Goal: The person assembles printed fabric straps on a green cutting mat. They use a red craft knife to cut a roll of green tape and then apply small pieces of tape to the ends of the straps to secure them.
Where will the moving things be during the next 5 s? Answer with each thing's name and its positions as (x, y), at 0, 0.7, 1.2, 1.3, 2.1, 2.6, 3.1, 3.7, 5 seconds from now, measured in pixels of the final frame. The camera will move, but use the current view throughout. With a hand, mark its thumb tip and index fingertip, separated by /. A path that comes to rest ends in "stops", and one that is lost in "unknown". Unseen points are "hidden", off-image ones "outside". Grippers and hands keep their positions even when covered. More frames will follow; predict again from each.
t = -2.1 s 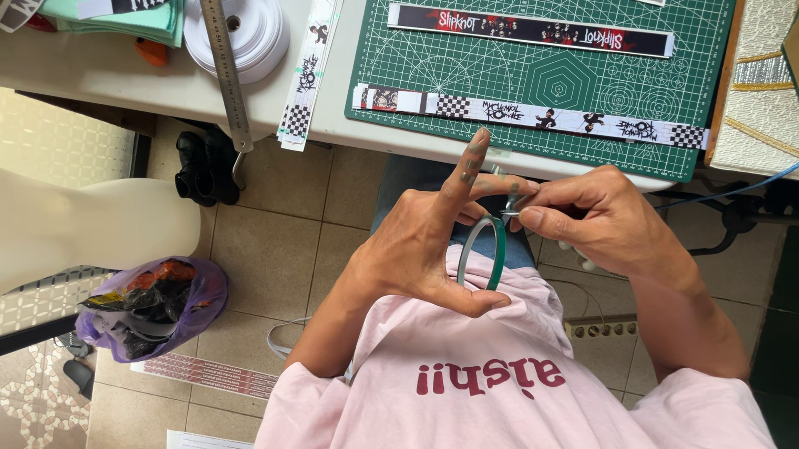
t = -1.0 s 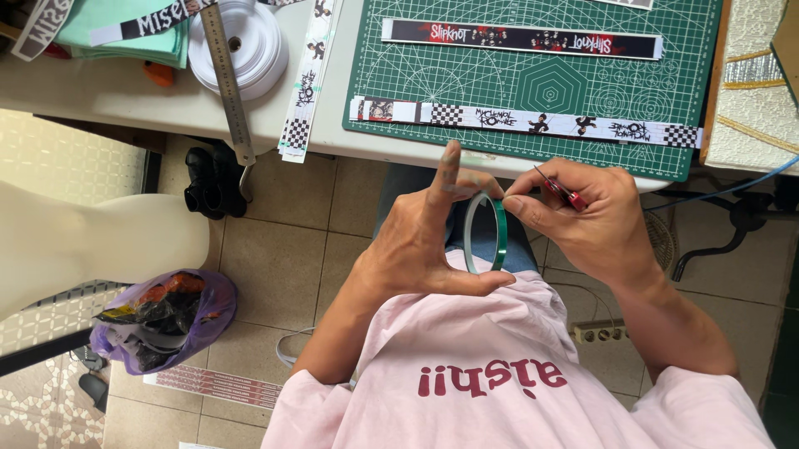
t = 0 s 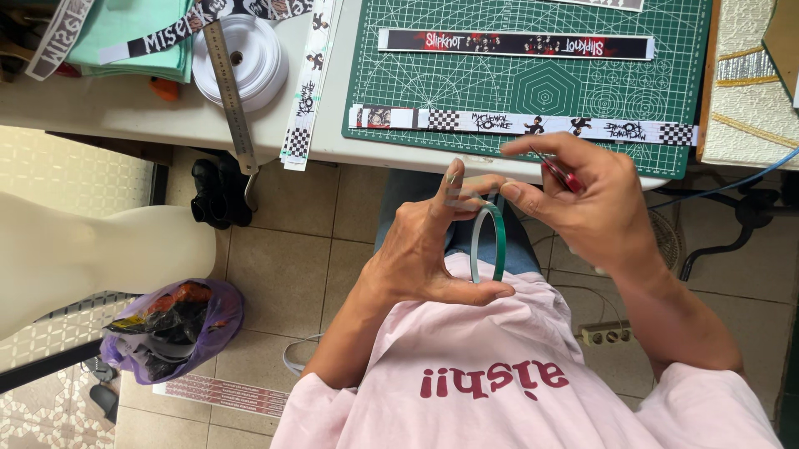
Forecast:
green tape roll: (488, 243) (476, 245) (481, 251) (481, 250) (480, 253) (479, 243) (504, 181) (635, 146) hidden
red-handled craft snips: (564, 176) (529, 208) (524, 214) (524, 214) (525, 214) (532, 210) (561, 233) (652, 203) hidden
left hand: (506, 292)/(454, 154) (495, 286)/(426, 143) (499, 294)/(446, 153) (499, 294)/(445, 153) (499, 297)/(447, 154) (495, 283)/(431, 143) (529, 214)/(419, 92) (559, 186)/(497, 36) (483, 159)/(417, 52)
right hand: (510, 192)/(509, 174) (534, 205)/(520, 221) (518, 217)/(507, 219) (519, 217)/(508, 218) (516, 217)/(508, 220) (538, 210)/(525, 218) (515, 240)/(530, 214) (624, 200)/(636, 187) unknown

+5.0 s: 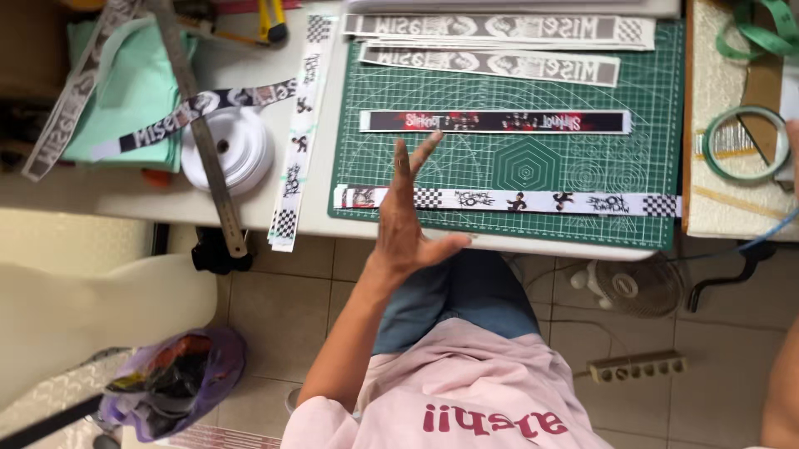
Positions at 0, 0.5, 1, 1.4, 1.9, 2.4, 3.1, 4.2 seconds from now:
small piece of green tape: hidden hidden (513, 188) (511, 204) (609, 206) hidden hidden (588, 159)
left hand: (474, 239)/(394, 140) (509, 265)/(457, 171) (524, 281)/(494, 195) (525, 283)/(508, 207) (562, 268)/(560, 198) (607, 250)/(617, 184) (606, 260)/(608, 193) (602, 257)/(600, 187)

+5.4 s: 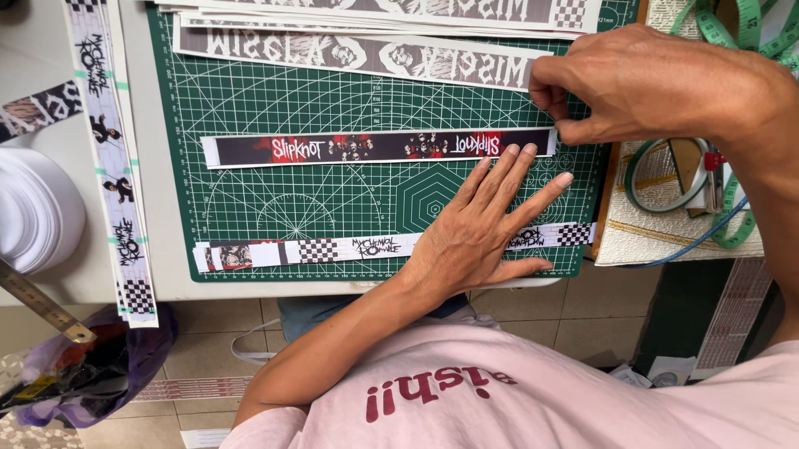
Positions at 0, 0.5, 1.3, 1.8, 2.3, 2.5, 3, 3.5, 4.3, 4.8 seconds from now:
right hand: (563, 123)/(561, 101) (562, 124)/(559, 99) (563, 126)/(562, 102) (561, 128)/(559, 101) (559, 132)/(556, 103) (560, 130)/(557, 102) (581, 152)/(590, 109) (557, 172)/(562, 129) (557, 169)/(558, 124) (585, 146)/(577, 119)

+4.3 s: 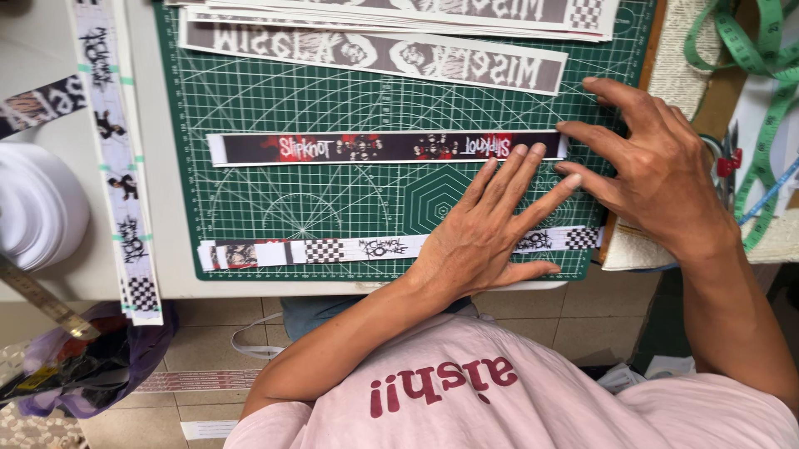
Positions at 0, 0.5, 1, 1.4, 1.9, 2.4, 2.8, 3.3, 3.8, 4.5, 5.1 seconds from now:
left hand: (559, 272)/(570, 179) (564, 278)/(574, 190) (550, 339)/(556, 245) (396, 274)/(306, 187) (314, 245)/(162, 194) (478, 284)/(440, 179) (553, 273)/(571, 194) (554, 272)/(564, 183) stops
right hand: (561, 170)/(564, 125) (589, 147)/(581, 121) (567, 167)/(564, 120) (581, 152)/(583, 121) (584, 157)/(586, 144) (556, 178)/(560, 136) (557, 171)/(562, 131) (555, 170)/(561, 132) (558, 171)/(564, 132) stops

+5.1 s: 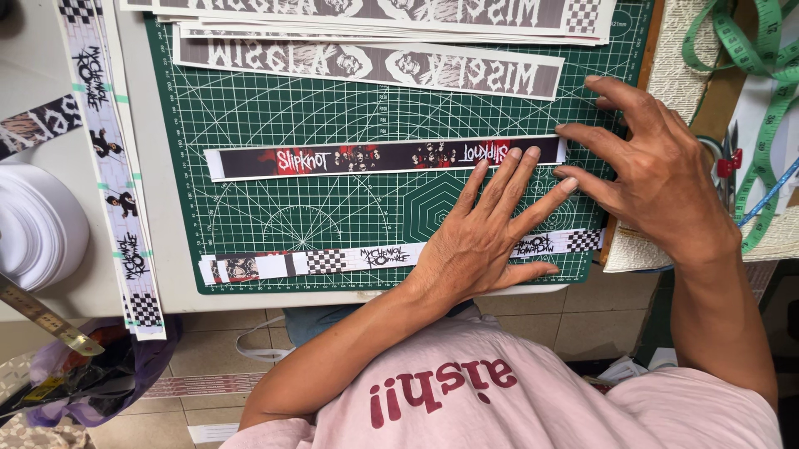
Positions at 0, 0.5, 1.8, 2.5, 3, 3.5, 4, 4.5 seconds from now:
right hand: (562, 176)/(568, 135) (616, 117)/(616, 68) (558, 139)/(557, 99) (562, 143)/(561, 99) (572, 144)/(566, 105) (564, 132)/(567, 103) (575, 137)/(570, 106) (577, 137)/(571, 104)

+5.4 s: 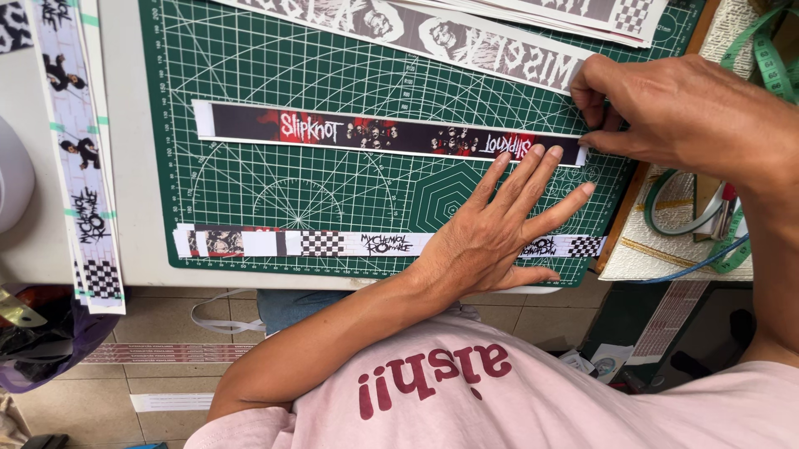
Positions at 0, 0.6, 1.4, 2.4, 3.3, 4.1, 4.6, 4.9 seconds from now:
left hand: (564, 284)/(591, 192) (562, 281)/(590, 188) (567, 274)/(589, 179) (570, 274)/(592, 172) stops
right hand: (591, 141)/(598, 104) (593, 145)/(614, 112) (602, 176)/(585, 142) (604, 179)/(588, 144) (595, 163)/(598, 148) (585, 170)/(587, 150) stops

